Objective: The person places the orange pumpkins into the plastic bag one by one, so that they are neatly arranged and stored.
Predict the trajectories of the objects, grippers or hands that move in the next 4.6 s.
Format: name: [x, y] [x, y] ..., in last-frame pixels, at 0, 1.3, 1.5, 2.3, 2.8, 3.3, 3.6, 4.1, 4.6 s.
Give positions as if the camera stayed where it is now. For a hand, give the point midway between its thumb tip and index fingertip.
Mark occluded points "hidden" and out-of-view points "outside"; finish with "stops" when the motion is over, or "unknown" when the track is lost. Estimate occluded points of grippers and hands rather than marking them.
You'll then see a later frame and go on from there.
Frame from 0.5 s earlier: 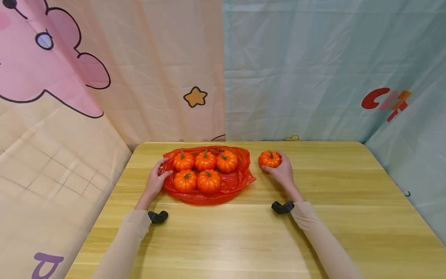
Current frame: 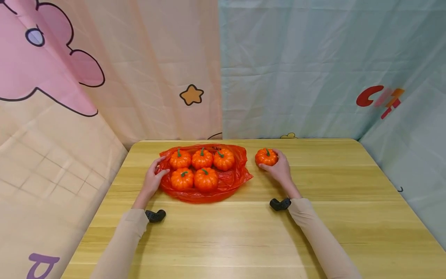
small orange pumpkin: [266, 158] [263, 156] [260, 155] [241, 160] [230, 170] [228, 173] [229, 175] stops
right hand: [266, 157] [262, 156] [260, 154] [240, 160] [229, 168] [227, 172] [228, 175] stops

